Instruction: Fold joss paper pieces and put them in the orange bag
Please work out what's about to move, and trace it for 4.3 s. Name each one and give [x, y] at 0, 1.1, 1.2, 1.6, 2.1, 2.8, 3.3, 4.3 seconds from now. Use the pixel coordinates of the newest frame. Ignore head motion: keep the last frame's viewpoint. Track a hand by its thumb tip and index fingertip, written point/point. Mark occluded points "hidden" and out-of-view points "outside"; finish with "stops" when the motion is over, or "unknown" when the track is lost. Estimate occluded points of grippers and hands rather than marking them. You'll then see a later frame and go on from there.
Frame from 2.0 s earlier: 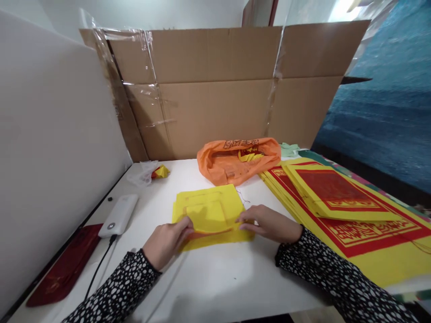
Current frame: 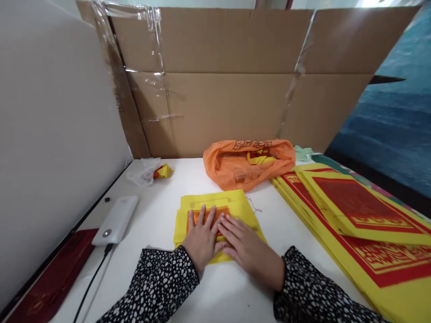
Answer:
yellow joss paper with orange foil: [211, 221] [216, 217] [218, 218] [218, 217] [219, 216] [221, 215] [223, 215] [227, 216]
left hand: [229, 244]/[224, 216] [208, 239]/[216, 230] [207, 241]/[215, 232] [187, 230]/[191, 229] [188, 218]/[192, 215] [186, 216]/[192, 218] [214, 247]/[211, 223] [216, 279]/[218, 233]
right hand: [224, 246]/[217, 225] [213, 235]/[205, 221] [218, 233]/[207, 222] [209, 233]/[209, 235] [215, 226]/[208, 221] [213, 224]/[205, 221] [213, 226]/[204, 222] [228, 247]/[216, 240]

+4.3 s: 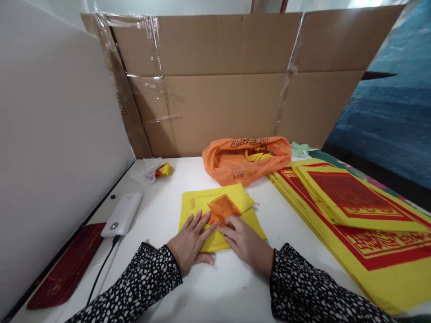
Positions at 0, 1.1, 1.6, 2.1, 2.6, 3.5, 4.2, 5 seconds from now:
left hand: [214, 266]/[216, 225] [203, 227]/[217, 224] [209, 225]/[211, 218] [205, 218]/[213, 213] [218, 232]/[220, 215] [227, 248]/[225, 218] [218, 214]/[221, 190] [216, 215]/[217, 206]
right hand: [226, 237]/[214, 231] [232, 216]/[225, 208] [213, 229]/[218, 226] [220, 214]/[215, 209] [221, 215]/[215, 217] [227, 233]/[220, 220] [242, 203]/[242, 196] [232, 202]/[228, 203]

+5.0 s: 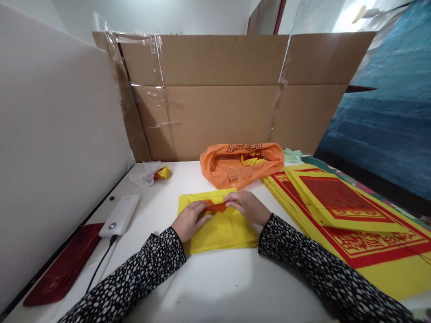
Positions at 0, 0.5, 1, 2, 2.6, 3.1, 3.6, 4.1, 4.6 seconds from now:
yellow joss paper with orange foil: [218, 208] [214, 204] [209, 206] [211, 206] [209, 206] [211, 206] [220, 191] [217, 218] [215, 216]
left hand: [211, 216]/[212, 208] [206, 203]/[206, 197] [203, 204]/[207, 200] [205, 202]/[208, 202] [199, 206]/[205, 196] [212, 203]/[211, 200] [211, 190]/[209, 192] [214, 223]/[218, 214] [214, 233]/[219, 217]
right hand: [226, 204]/[223, 205] [223, 203]/[221, 202] [221, 216]/[213, 206] [213, 220]/[212, 207] [205, 240]/[206, 209] [199, 234]/[201, 209] [234, 201]/[231, 187] [228, 237]/[214, 231] [220, 223]/[222, 225]

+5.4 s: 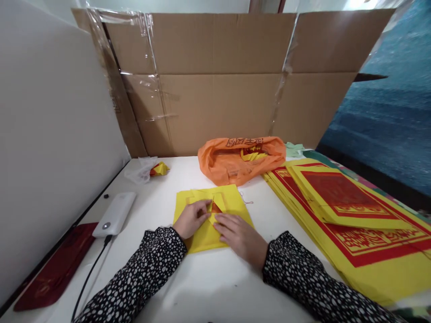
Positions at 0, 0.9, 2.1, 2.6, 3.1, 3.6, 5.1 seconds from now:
yellow joss paper with orange foil: [214, 210] [216, 210] [205, 206] [206, 204] [207, 202] [212, 224] [214, 213]
right hand: [220, 235]/[212, 225] [217, 249]/[212, 225] [213, 218]/[213, 212] [212, 212]/[220, 216] [216, 210]/[216, 201] [218, 234]/[208, 233] [204, 251]/[204, 228]

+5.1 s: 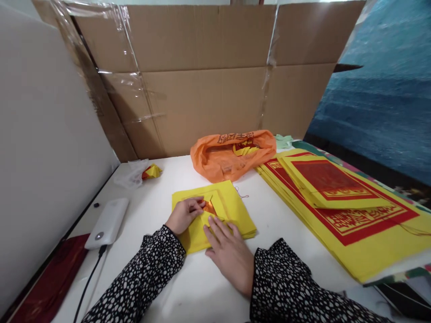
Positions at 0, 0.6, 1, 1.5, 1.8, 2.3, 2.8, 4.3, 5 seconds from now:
yellow joss paper with orange foil: [211, 211] [206, 208] [199, 202] [200, 199] [198, 198] [194, 196] [228, 154] hidden hidden
left hand: [207, 211]/[202, 214] [203, 205]/[201, 195] [194, 199]/[189, 201] [200, 202]/[197, 195] [196, 201]/[190, 189] [197, 201]/[183, 185] [199, 208]/[201, 202] [216, 242]/[214, 209] [210, 248]/[218, 227]
right hand: [204, 250]/[202, 228] [207, 231]/[205, 209] [201, 212]/[209, 214] [201, 208]/[208, 210] [205, 204]/[210, 206] [200, 200]/[201, 184] [223, 150]/[224, 148] unknown

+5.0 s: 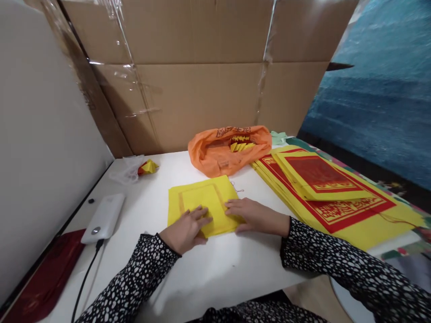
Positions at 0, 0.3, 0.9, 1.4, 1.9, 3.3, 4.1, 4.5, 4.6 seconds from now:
left hand: [207, 240]/[214, 220] [203, 225]/[206, 232] [209, 212]/[210, 197] [211, 212]/[209, 196] [210, 211]/[208, 195] [186, 219]/[193, 206] [178, 218]/[185, 211] [188, 224]/[190, 220] [186, 224]/[190, 219]
right hand: [237, 235]/[226, 217] [234, 230]/[230, 222] [215, 191]/[219, 193] [215, 188]/[219, 191] [214, 187]/[218, 190] [210, 236]/[207, 208] [200, 231]/[196, 207] [199, 220]/[190, 214] [200, 218]/[191, 214]

